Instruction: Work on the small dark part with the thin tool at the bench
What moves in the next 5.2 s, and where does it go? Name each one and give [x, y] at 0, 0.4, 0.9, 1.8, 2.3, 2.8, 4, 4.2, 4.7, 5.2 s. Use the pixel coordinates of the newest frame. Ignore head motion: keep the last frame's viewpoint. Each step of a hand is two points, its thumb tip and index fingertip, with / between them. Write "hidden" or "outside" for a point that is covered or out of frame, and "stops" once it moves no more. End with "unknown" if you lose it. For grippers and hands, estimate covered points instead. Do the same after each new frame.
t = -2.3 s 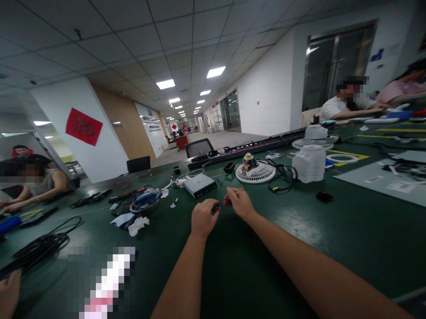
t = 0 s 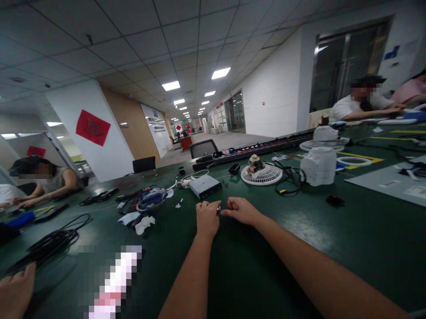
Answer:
thin metal screwdriver: [232, 205] [233, 207] [234, 199] [235, 200] [234, 201] [234, 200] [232, 206] [233, 204] [235, 201] [239, 197]
left hand: [215, 212]/[221, 202] [216, 214]/[221, 201] [220, 211]/[221, 195] [223, 212]/[226, 197] [222, 214]/[230, 200] [223, 213]/[228, 200] [221, 211]/[224, 199] [222, 211]/[223, 199] [223, 213]/[227, 200] [218, 208]/[215, 193]
right hand: [223, 212]/[231, 211] [227, 215]/[232, 212] [226, 208]/[231, 203] [228, 206]/[233, 204] [228, 208]/[232, 203] [226, 207]/[233, 205] [226, 206]/[229, 208] [226, 205]/[230, 209] [226, 205]/[232, 205] [230, 186]/[226, 201]

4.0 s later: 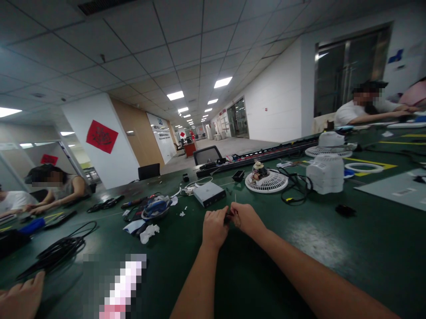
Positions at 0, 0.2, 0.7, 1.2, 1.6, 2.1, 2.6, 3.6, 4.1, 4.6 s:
thin metal screwdriver: [237, 214] [239, 213] [240, 209] [244, 205] [239, 209] stops
left hand: [226, 220]/[228, 208] [227, 220]/[228, 207] [228, 222]/[231, 208] [223, 217]/[220, 201] [226, 219]/[225, 204] [227, 220]/[228, 205] stops
right hand: [230, 215]/[234, 217] [231, 213]/[235, 217] [231, 214]/[237, 213] [234, 195]/[231, 209] [231, 199]/[231, 214] [232, 200]/[232, 214] [232, 201]/[232, 215] [231, 202]/[231, 216] stops

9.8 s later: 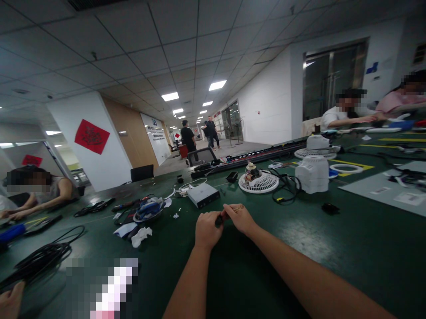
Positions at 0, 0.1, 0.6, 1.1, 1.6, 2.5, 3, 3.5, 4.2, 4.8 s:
small dark cylindrical part: [218, 221] [218, 221] [220, 223] [218, 222] [216, 220] [216, 211] [217, 214] [218, 215] [221, 217] [220, 219]
small round metal cap: hidden hidden hidden [225, 221] [225, 217] [224, 211] [223, 211] hidden hidden hidden
left hand: [220, 222]/[223, 216] [220, 222]/[223, 216] [221, 224]/[224, 219] [219, 224]/[221, 215] [214, 223]/[220, 213] [215, 215]/[215, 204] [217, 217]/[216, 206] [218, 220]/[220, 210] [215, 222]/[225, 214] [219, 222]/[224, 214]
right hand: [223, 205]/[221, 216] [222, 206]/[220, 216] [222, 207]/[224, 221] [227, 200]/[227, 213] [228, 224]/[224, 224] [226, 211]/[230, 211] [224, 211]/[232, 211] [223, 213]/[230, 214] [225, 219]/[228, 214] [223, 217]/[229, 212]

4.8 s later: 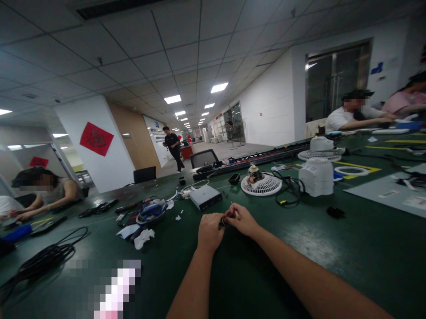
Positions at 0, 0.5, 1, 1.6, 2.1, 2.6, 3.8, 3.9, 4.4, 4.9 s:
right hand: [225, 220]/[231, 214] [224, 220]/[231, 215] [228, 220]/[229, 217] [231, 201]/[225, 211] [227, 204]/[224, 220] [228, 202]/[227, 219] [230, 207]/[228, 218] stops

